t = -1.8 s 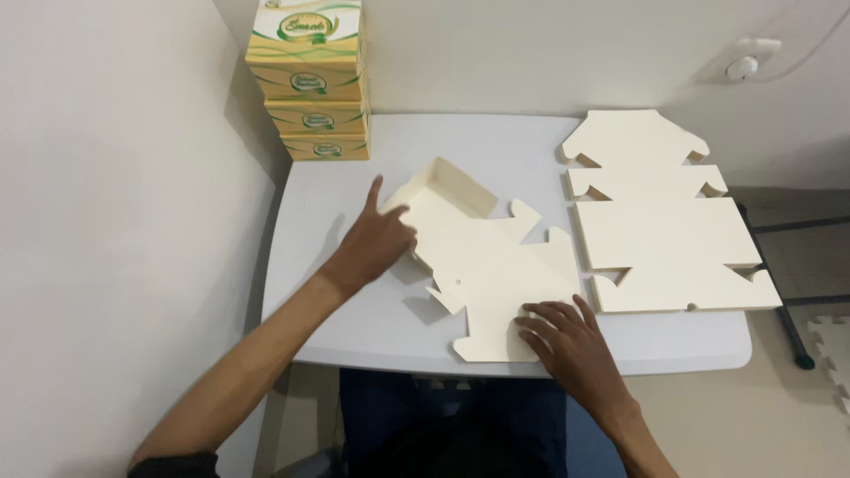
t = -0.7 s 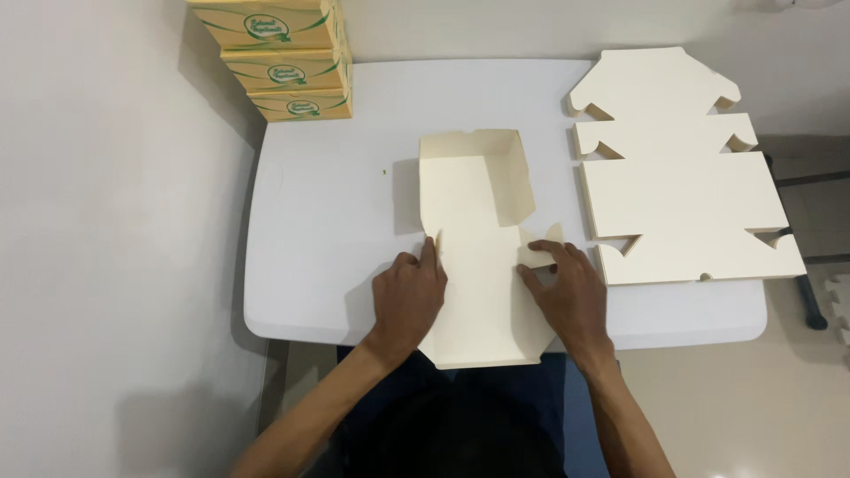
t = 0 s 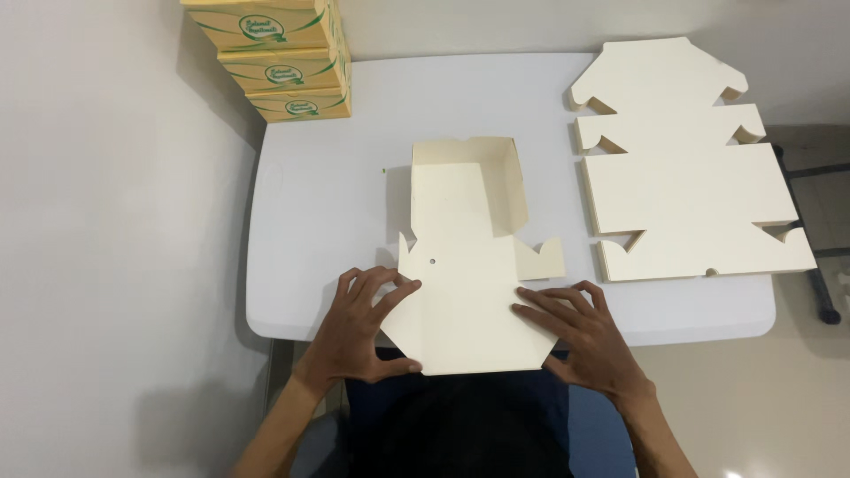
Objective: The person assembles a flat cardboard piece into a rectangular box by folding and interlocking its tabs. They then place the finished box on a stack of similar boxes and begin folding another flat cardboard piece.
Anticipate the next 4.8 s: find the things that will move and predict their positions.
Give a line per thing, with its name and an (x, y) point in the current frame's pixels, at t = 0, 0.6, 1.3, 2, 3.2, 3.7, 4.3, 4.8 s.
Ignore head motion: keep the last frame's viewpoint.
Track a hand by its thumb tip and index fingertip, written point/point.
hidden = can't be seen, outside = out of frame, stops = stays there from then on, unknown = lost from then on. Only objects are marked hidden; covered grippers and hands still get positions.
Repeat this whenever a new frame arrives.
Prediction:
yellow and cream cardboard snack box: (471, 258) (479, 239) (476, 238) (480, 266) (477, 238) (481, 278) (466, 322) (471, 260)
left hand: (425, 369)/(418, 286) (410, 293)/(405, 289) (424, 292)/(403, 273) (399, 306)/(413, 292) (421, 288)/(417, 287) (416, 319)/(431, 300) (407, 334)/(436, 304) (417, 310)/(427, 298)
right hand: (553, 348)/(514, 307) (531, 288)/(549, 274) (520, 299)/(550, 268) (540, 323)/(523, 288) (531, 293)/(556, 287) (543, 322)/(555, 275) (515, 348)/(499, 305) (529, 308)/(572, 252)

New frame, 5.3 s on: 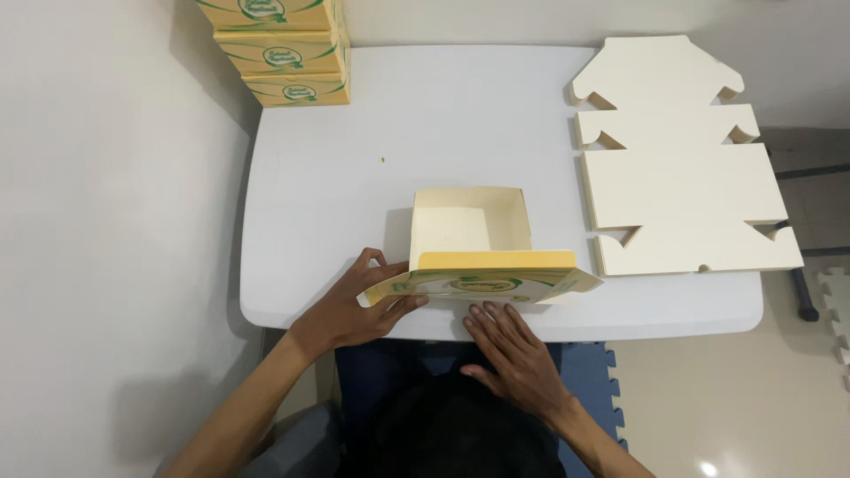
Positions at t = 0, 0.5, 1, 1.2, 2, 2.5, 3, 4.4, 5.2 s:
yellow and cream cardboard snack box: (473, 255) (470, 245) (471, 252) (473, 244) (470, 232) (452, 234) (452, 208) (450, 157) (445, 160)
left hand: (425, 298)/(437, 284) (379, 271)/(407, 273) (419, 304)/(410, 285) (421, 292)/(395, 249) (420, 276)/(408, 263) (394, 256)/(385, 225) (396, 214)/(379, 171) (450, 223)/(425, 220) (448, 229)/(423, 225)
right hand: (458, 368)/(464, 322) (516, 320)/(571, 282) (503, 306)/(556, 279) (498, 301)/(537, 257) (497, 280)/(555, 248) (474, 310)/(498, 238) (502, 264)/(498, 253) (484, 220)/(478, 216) (483, 227)/(477, 228)

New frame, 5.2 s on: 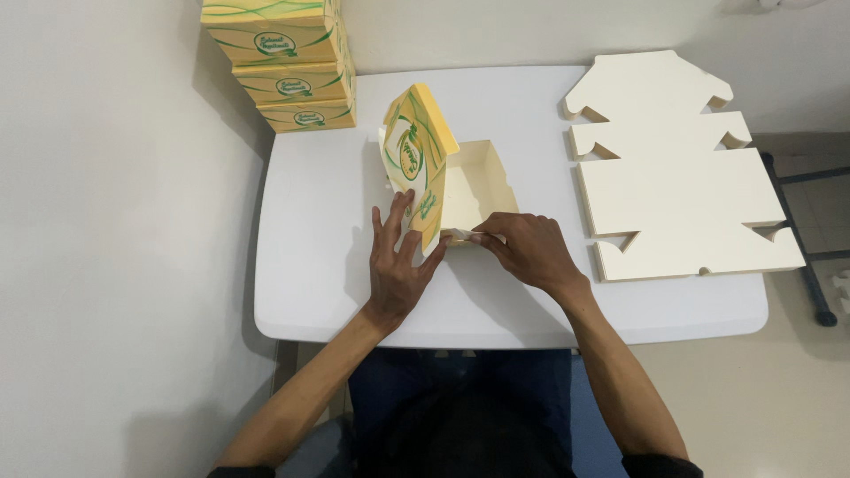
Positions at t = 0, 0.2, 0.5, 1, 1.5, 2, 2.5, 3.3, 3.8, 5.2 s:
yellow and cream cardboard snack box: (444, 175) (447, 176) (451, 174) (446, 170) (449, 164) (446, 165) (444, 156) (445, 158) (448, 158) (455, 145)
left hand: (448, 240)/(424, 236) (447, 243)/(436, 242) (449, 243)/(442, 239) (452, 236)/(443, 240) (454, 229)/(446, 231) (457, 227)/(449, 228) (452, 224)/(444, 226) (451, 219)/(440, 223) (454, 223)/(441, 225) (450, 214)/(452, 205)
right hand: (482, 237)/(476, 238) (480, 237)/(475, 233) (471, 243)/(465, 233) (477, 232)/(471, 233) (475, 225)/(472, 229) (473, 226)/(474, 226) (472, 224)/(472, 225) (474, 223)/(468, 223) (472, 225)/(466, 226) (471, 211)/(476, 226)

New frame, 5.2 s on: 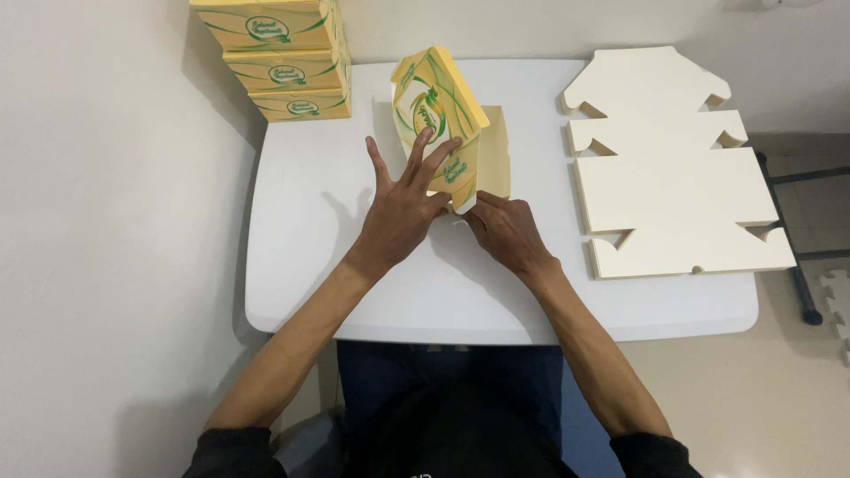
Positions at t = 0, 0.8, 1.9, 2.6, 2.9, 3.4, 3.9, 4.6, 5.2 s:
yellow and cream cardboard snack box: (450, 138) (449, 129) (453, 136) (451, 139) (451, 132) (415, 146) (424, 136) (418, 141) (428, 151)
left hand: (445, 208)/(447, 200) (445, 207)/(444, 194) (444, 207)/(443, 206) (438, 216)/(445, 179) (432, 207)/(450, 184) (429, 200)/(371, 167) (418, 184)/(382, 153) (393, 169)/(392, 130) (410, 164)/(404, 145)
right hand: (466, 206)/(471, 221) (469, 200)/(466, 203) (465, 194)/(469, 190) (462, 196)/(466, 189) (460, 199)/(464, 191) (454, 199)/(453, 193) stops

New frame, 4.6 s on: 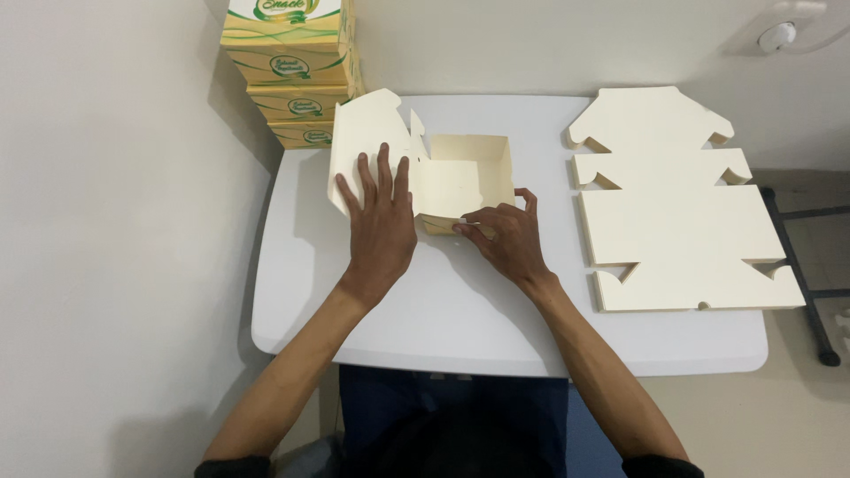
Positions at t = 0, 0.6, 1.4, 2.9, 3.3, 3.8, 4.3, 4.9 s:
yellow and cream cardboard snack box: (428, 173) (437, 182) (420, 190) (419, 218) (420, 221) (421, 217) (423, 220) (447, 221)
left hand: (403, 199)/(403, 162) (419, 194)/(414, 175) (452, 231)/(446, 227) (457, 263)/(457, 257) (464, 263)/(465, 259) (468, 265)/(469, 257) (461, 268)/(465, 258) (395, 242)/(397, 247)
right hand: (460, 227)/(463, 221) (461, 229)/(463, 225) (469, 235)/(468, 226) (480, 268)/(478, 259) (481, 269)/(483, 257) (479, 262)/(480, 255) (480, 265)/(483, 254) (499, 273)/(495, 267)

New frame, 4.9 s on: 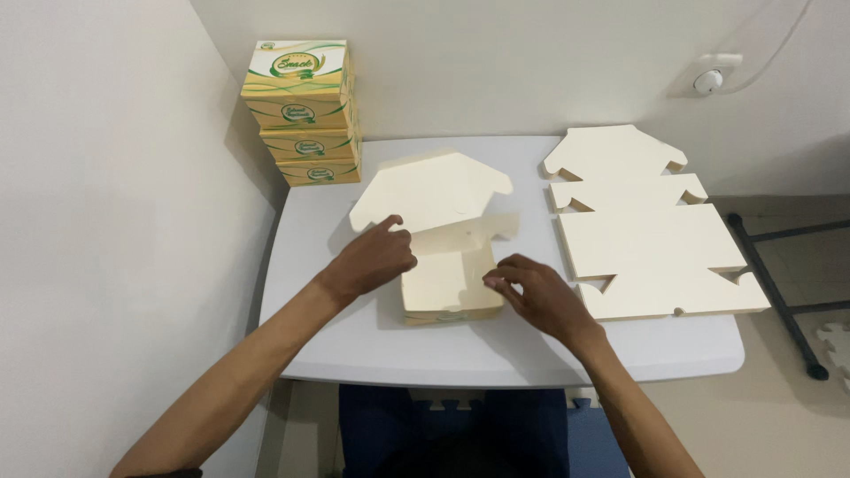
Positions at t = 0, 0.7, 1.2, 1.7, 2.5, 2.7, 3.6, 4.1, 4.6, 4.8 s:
yellow and cream cardboard snack box: (438, 239) (443, 245) (451, 236) (449, 235) (452, 236) (454, 237) (461, 231) stops
left hand: (391, 261)/(394, 266) (437, 304)/(438, 291) (430, 291)/(418, 295) (423, 298)/(423, 278) (416, 303)/(420, 271) (419, 301)/(423, 271) (419, 292)/(417, 280) stops
right hand: (486, 281)/(483, 278) (498, 298)/(514, 300) (485, 302)/(468, 296) (460, 296)/(461, 289) (440, 283)/(442, 277) (436, 281)/(434, 275) (435, 290)/(437, 278) (440, 286)/(440, 276) (433, 287)/(436, 280) (433, 288)/(435, 282)

